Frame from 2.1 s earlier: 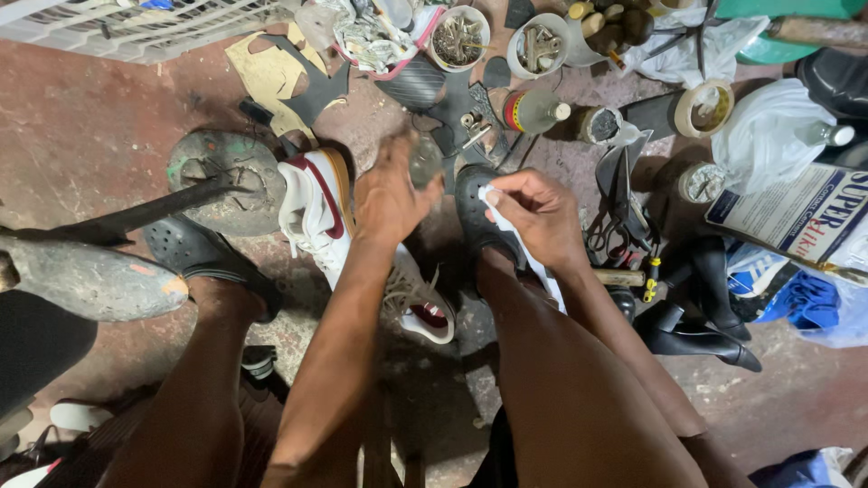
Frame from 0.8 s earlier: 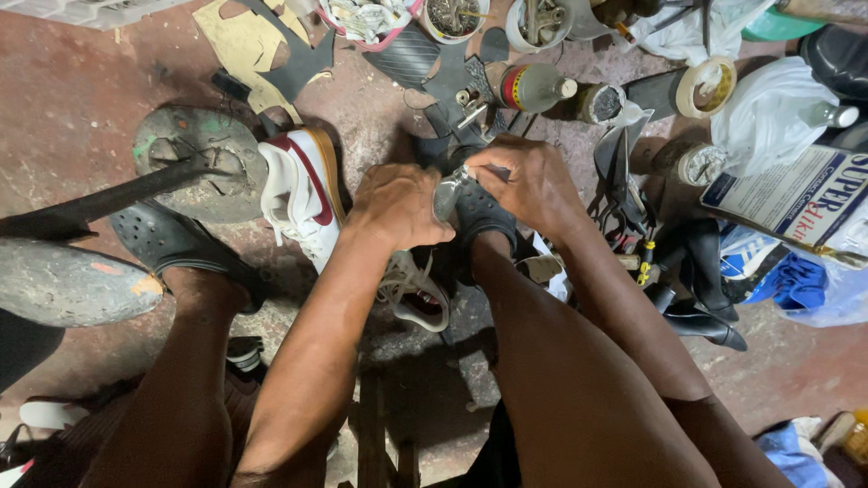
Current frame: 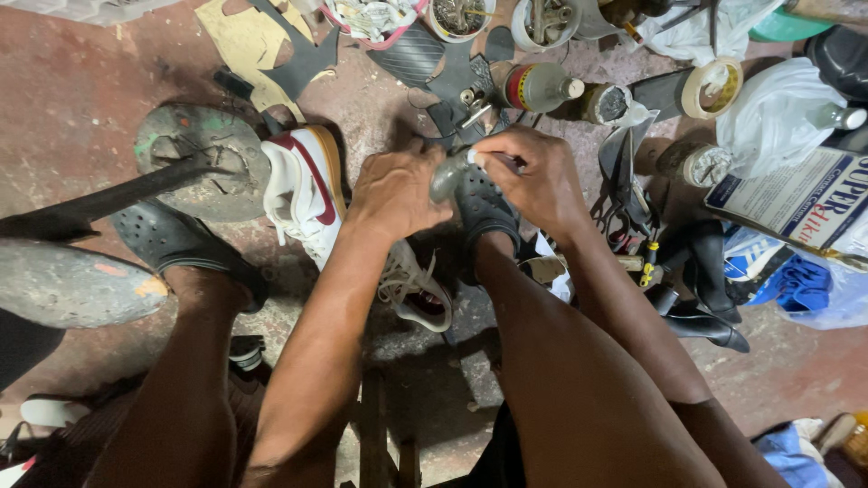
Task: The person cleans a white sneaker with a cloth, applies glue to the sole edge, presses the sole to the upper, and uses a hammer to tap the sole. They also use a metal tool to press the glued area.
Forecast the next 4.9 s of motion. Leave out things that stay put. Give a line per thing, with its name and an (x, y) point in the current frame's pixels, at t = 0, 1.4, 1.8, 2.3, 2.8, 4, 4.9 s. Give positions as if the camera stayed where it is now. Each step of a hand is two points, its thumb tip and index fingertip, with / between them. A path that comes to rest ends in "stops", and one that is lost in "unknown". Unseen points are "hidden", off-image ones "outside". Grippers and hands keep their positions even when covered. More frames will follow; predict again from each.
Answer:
white sneaker with red swoosh and gum sole: (306, 190) (313, 244) outside outside outside outside outside
small white cloth: (475, 159) hidden (782, 402) outside outside hidden outside
small clear glass bottle: (449, 176) (360, 123) hidden hidden hidden hidden hidden
left hand: (445, 213)/(438, 162) (292, 244)/(299, 227) outside outside outside outside outside
right hand: (479, 159)/(478, 150) (598, 304)/(591, 294) (806, 393)/(810, 383) outside outside outside outside

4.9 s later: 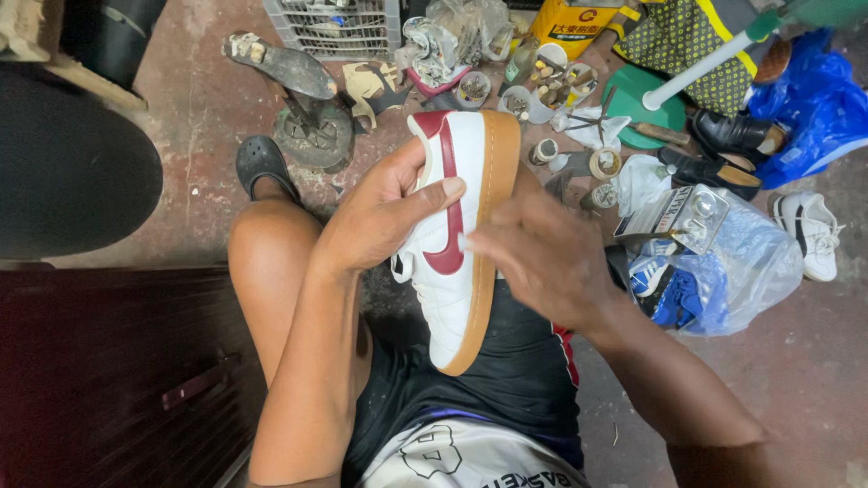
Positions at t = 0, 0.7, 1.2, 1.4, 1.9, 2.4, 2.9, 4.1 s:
white sneaker with red swoosh and gum sole: (458, 241) (461, 241) (462, 243) (463, 240) (464, 245) (468, 248) (468, 245) (439, 236)
small white cloth: (464, 243) (470, 239) (475, 236) (473, 243) (475, 253) (481, 238) (485, 183) (519, 242)
left hand: (457, 187)/(474, 145) (462, 184)/(477, 141) (464, 186)/(479, 143) (461, 180)/(476, 137) (464, 184)/(481, 144) (470, 192)/(484, 154) (468, 189)/(484, 150) (435, 177)/(450, 140)
right hand: (481, 252)/(473, 242) (479, 249)/(481, 231) (487, 247)/(492, 236) (486, 254)/(485, 238) (490, 268)/(482, 251) (496, 250)/(488, 230) (494, 191)/(497, 178) (499, 237)/(508, 226)

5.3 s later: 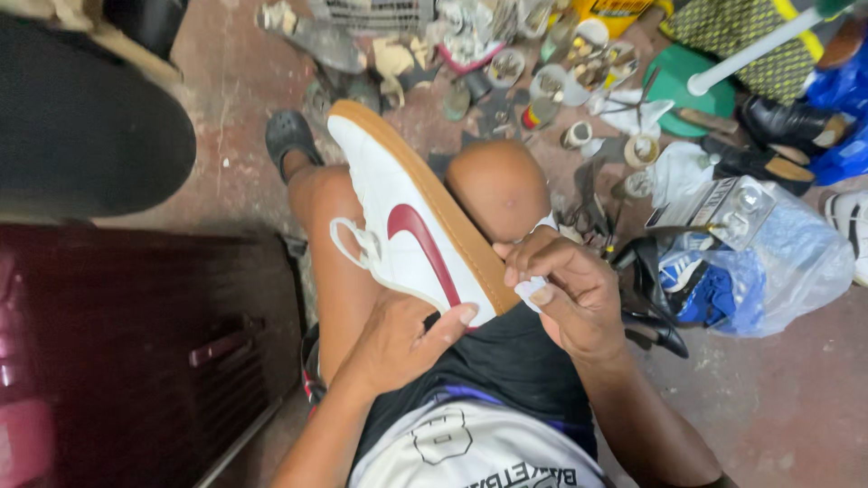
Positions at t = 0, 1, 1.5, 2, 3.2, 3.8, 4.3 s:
white sneaker with red swoosh and gum sole: (414, 224) (385, 237) (403, 240) (404, 241) (433, 221) (437, 214) (428, 228)
small white cloth: (532, 290) (403, 247) (445, 245) (436, 183) (525, 213) (527, 211) (559, 204)
left hand: (466, 313)/(468, 305) (432, 329)/(430, 316) (438, 339)/(430, 305) (436, 337)/(425, 295) (455, 339)/(453, 313) (457, 335)/(448, 317) (440, 333)/(442, 302)
right hand: (527, 285)/(531, 282) (423, 257)/(409, 244) (433, 252)/(427, 233) (412, 185)/(415, 168) (493, 218)/(493, 206) (502, 211)/(494, 201) (553, 199)/(534, 192)

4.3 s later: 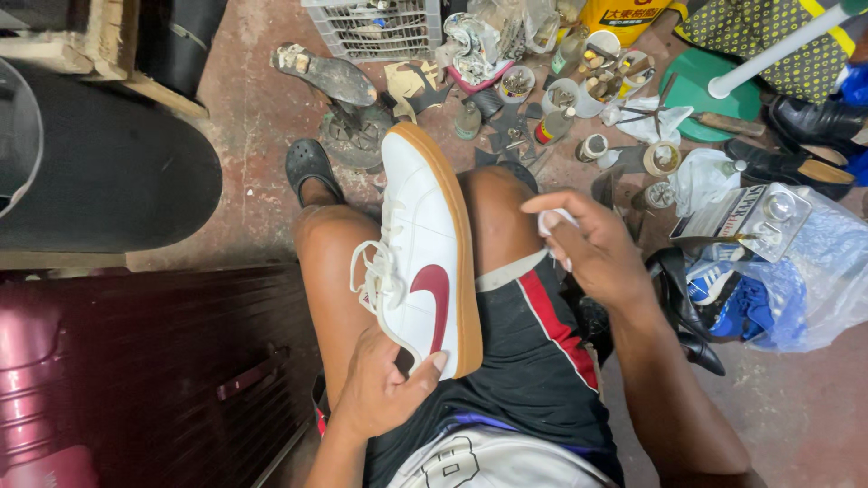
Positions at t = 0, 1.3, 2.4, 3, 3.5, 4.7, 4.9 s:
white sneaker with red swoosh and gum sole: (423, 255) (376, 217) (455, 196) (440, 266) (457, 260) (422, 277) (421, 278)
translucent plastic glue bottle with nozzle: hidden hidden (653, 182) (624, 233) (598, 252) (546, 252) (541, 253)
left hand: (440, 359)/(441, 327) (405, 290)/(390, 248) (445, 310)/(451, 263) (411, 371)/(407, 350) (454, 295)/(398, 237) (445, 283)/(392, 238) (444, 283)/(394, 240)
right hand: (546, 218)/(529, 211) (585, 185)/(600, 175) (649, 185)/(648, 170) (626, 257)/(617, 210) (601, 265)/(605, 231) (548, 259)/(557, 221) (540, 263)/(552, 217)

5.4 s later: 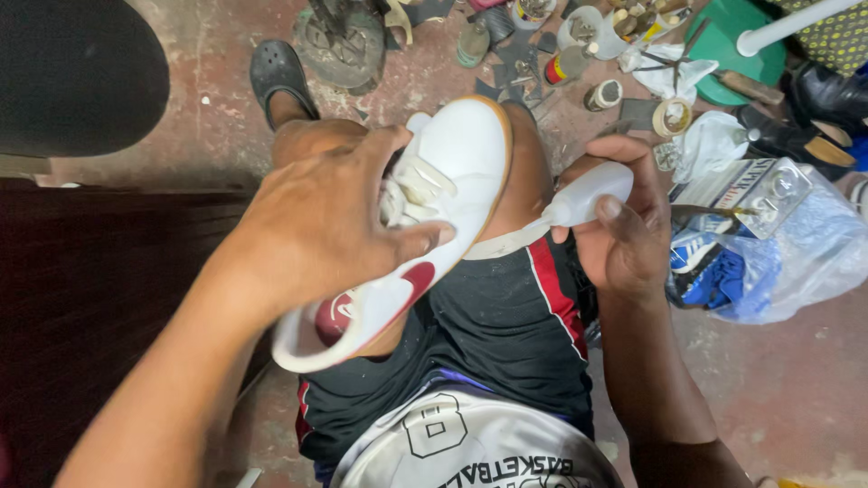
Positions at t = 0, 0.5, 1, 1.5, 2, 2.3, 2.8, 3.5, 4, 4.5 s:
translucent plastic glue bottle with nozzle: (587, 195) (601, 199) (582, 214) (567, 214) (559, 215) stops
left hand: (448, 242)/(396, 124) (467, 240)/(414, 89) (455, 230)/(407, 75) (454, 227)/(416, 69) (456, 226)/(420, 67) (454, 228)/(419, 73) (454, 225)/(419, 71) (455, 227)/(418, 72) (455, 226)/(420, 70) (449, 226)/(417, 80)
right hand: (604, 205)/(596, 157) (605, 213)/(618, 164) (574, 224)/(607, 178) (561, 226)/(591, 178) (554, 228)/(581, 178) stops

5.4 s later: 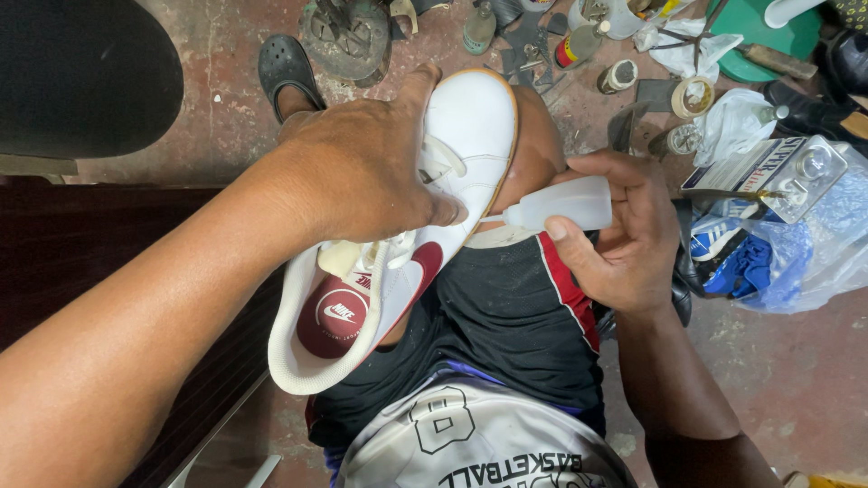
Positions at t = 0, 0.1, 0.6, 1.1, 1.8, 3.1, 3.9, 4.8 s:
white sneaker with red swoosh and gum sole: (404, 230) (404, 230) (401, 235) (401, 234) (408, 235) (389, 175) stops
translucent plastic glue bottle with nozzle: (562, 205) (564, 204) (578, 194) (574, 191) (612, 186) (560, 199) (538, 207) (533, 217)
left hand: (445, 225)/(409, 66) (448, 224)/(411, 64) (447, 229)/(413, 68) (444, 229)/(414, 76) (447, 236)/(419, 80) (429, 165)/outside (426, 166)/outside (425, 163)/outside
right hand: (551, 221)/(585, 163) (553, 218)/(589, 164) (565, 210)/(604, 158) (561, 206)/(598, 157) (600, 197)/(634, 152) (534, 207)/(578, 172) (513, 211)/(548, 179) (510, 220)/(537, 187)

